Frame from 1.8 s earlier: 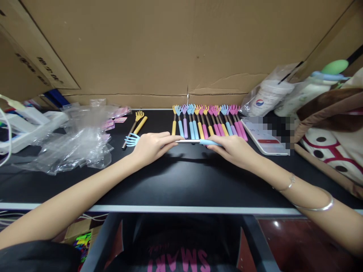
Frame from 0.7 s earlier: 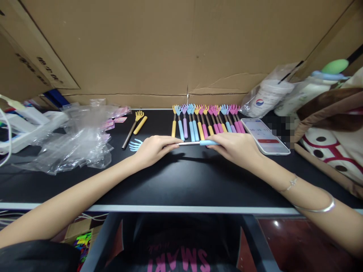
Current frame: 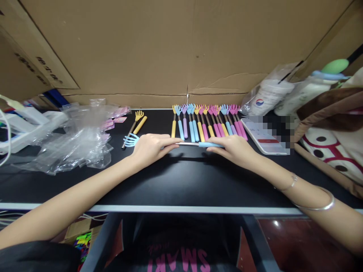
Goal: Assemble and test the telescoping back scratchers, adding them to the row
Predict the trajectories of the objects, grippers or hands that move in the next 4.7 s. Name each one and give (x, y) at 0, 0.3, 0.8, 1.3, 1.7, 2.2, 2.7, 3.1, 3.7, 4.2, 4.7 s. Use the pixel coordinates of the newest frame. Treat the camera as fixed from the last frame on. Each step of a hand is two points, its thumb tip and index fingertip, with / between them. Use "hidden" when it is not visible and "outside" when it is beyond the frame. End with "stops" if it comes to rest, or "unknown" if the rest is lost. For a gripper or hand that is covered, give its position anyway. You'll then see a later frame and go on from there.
left hand: (178, 145)/(180, 141) (178, 146)/(180, 142) (179, 146)/(182, 146) (179, 145)/(181, 144) (179, 144)/(181, 143) (178, 143)/(180, 141) (178, 144)/(180, 139) (179, 147)/(181, 141) (179, 146)/(181, 142) (181, 150)/(184, 151) (179, 148)/(181, 146)
right hand: (207, 149)/(206, 144) (207, 149)/(208, 143) (208, 148)/(208, 142) (249, 113)/(250, 118) (243, 115)/(241, 118) (212, 143)/(209, 139) (212, 145)/(208, 143) (210, 149)/(208, 156) (210, 148)/(209, 144) (210, 147)/(209, 141) (209, 146)/(206, 141)

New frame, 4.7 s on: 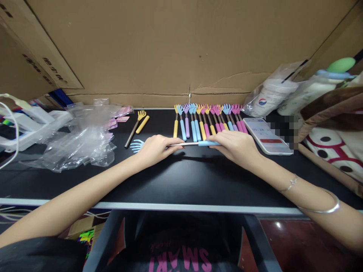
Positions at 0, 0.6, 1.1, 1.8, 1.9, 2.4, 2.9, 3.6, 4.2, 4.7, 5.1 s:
left hand: (181, 147)/(183, 145) (182, 147)/(181, 143) (181, 147)/(184, 144) (178, 146)/(178, 144) (177, 146)/(175, 145) (177, 141)/(177, 137) (176, 143)/(177, 139) (180, 148)/(180, 151) (180, 148)/(179, 150) (180, 148)/(175, 146) (180, 150)/(173, 148)
right hand: (212, 145)/(209, 140) (209, 154)/(205, 151) (212, 148)/(207, 141) (213, 145)/(211, 138) (214, 145)/(211, 137) (215, 143)/(211, 137) (213, 149)/(208, 152) (215, 146)/(215, 143) (215, 145)/(216, 141) (214, 150)/(213, 149) (215, 155)/(213, 159)

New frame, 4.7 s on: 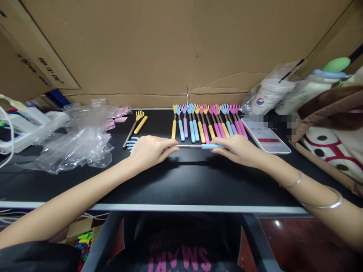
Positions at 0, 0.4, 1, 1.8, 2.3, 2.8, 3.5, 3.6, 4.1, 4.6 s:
left hand: (177, 148)/(173, 147) (178, 150)/(171, 148) (177, 148)/(171, 150) (180, 148)/(177, 154) (175, 144)/(169, 147) (177, 148)/(169, 155) (176, 145)/(172, 146) (176, 145)/(171, 144) (177, 147)/(172, 150) (176, 153)/(173, 152)
right hand: (212, 149)/(211, 149) (213, 155)/(211, 159) (212, 149)/(210, 144) (211, 148)/(210, 143) (214, 144)/(216, 148) (213, 145)/(215, 143) (212, 147)/(213, 146) (213, 146)/(213, 150) (212, 148)/(214, 147) (212, 150)/(216, 148)

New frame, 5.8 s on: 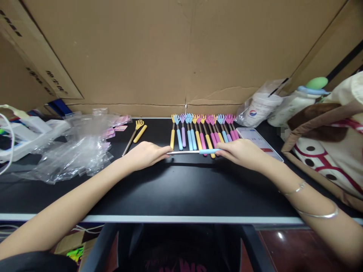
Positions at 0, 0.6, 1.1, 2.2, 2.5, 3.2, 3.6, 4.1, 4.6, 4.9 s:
left hand: (169, 156)/(167, 153) (168, 155)/(165, 152) (169, 157)/(166, 154) (171, 160)/(168, 157) (171, 158)/(169, 156) (173, 156)/(173, 150) (175, 158)/(173, 153) (177, 162)/(178, 159) (176, 159)/(176, 155) (176, 160)/(176, 155)
right hand: (216, 152)/(220, 154) (214, 156)/(218, 154) (213, 156)/(219, 155) (212, 159)/(218, 157) (211, 158)/(216, 156) (208, 159)/(212, 166) (207, 161)/(213, 164) (208, 162)/(215, 158) (208, 162)/(212, 160) (207, 162)/(211, 163)

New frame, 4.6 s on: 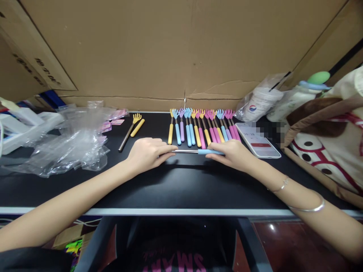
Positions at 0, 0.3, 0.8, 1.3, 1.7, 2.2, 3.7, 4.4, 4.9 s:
left hand: (175, 153)/(174, 149) (174, 153)/(174, 148) (177, 154)/(176, 150) (177, 157)/(178, 158) (178, 157)/(179, 154) (177, 156)/(177, 151) (169, 150)/(167, 148) (166, 148)/(161, 146) (170, 149)/(164, 148)
right hand: (207, 156)/(210, 154) (206, 156)/(210, 157) (204, 157)/(210, 159) (204, 159)/(210, 153) (204, 157)/(208, 151) (203, 161)/(204, 163) (212, 150)/(211, 146) (211, 150)/(211, 150) (209, 154)/(212, 162)

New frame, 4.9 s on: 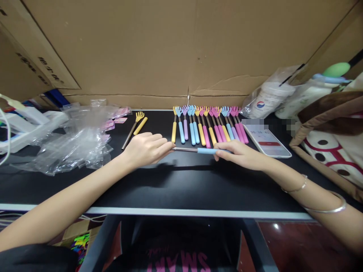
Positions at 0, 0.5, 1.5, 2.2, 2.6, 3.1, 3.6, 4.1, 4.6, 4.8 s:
right hand: (215, 153)/(218, 162) (213, 153)/(218, 155) (213, 151)/(217, 150) (209, 154)/(214, 163) (211, 151)/(213, 158) (220, 149)/(219, 150) (220, 146)/(219, 152) (218, 146)/(215, 160) (216, 141)/(216, 153) (219, 142)/(217, 145)

